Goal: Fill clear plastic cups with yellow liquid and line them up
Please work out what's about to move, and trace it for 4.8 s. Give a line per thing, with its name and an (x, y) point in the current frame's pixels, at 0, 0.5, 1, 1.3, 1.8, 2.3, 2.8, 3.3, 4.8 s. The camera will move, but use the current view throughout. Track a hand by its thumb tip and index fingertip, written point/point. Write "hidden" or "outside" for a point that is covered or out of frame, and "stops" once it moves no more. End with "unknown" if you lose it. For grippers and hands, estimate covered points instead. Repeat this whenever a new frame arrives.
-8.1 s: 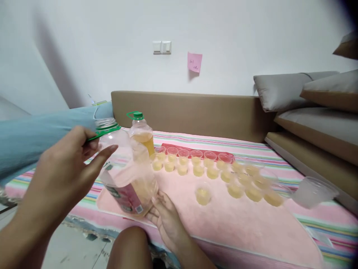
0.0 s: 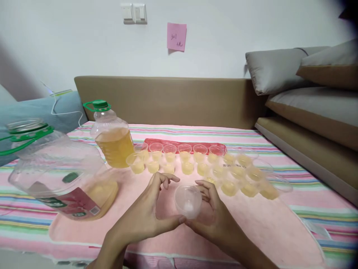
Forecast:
stack of empty clear plastic cups: (188, 200) (192, 203) (192, 202) (192, 202) (195, 204) (196, 207) (194, 209) (165, 187) (165, 197)
clear plastic cup: hidden hidden hidden hidden hidden (211, 190) (239, 198) (200, 204) hidden
left hand: (182, 215)/(171, 187) (184, 217)/(169, 196) (186, 217)/(172, 196) (187, 217)/(172, 195) (193, 218)/(175, 194) (195, 220)/(178, 194) (195, 231)/(180, 199) (165, 194)/(151, 180) (165, 216)/(152, 180)
right hand: (187, 218)/(197, 185) (191, 226)/(205, 182) (194, 215)/(204, 179) (195, 213)/(205, 179) (197, 211)/(208, 185) (218, 198)/(232, 175) (244, 204)/(261, 182) (203, 212)/(212, 188) (168, 219)/(183, 173)

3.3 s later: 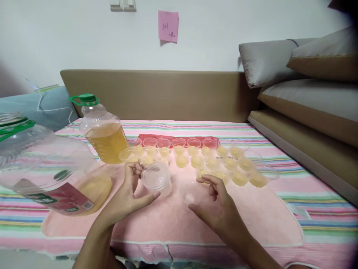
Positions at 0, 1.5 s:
stack of empty clear plastic cups: (157, 180) (155, 188)
left hand: (157, 187)/(142, 174) (156, 207)/(143, 174)
right hand: (194, 201)/(203, 179) (159, 209)/(173, 166)

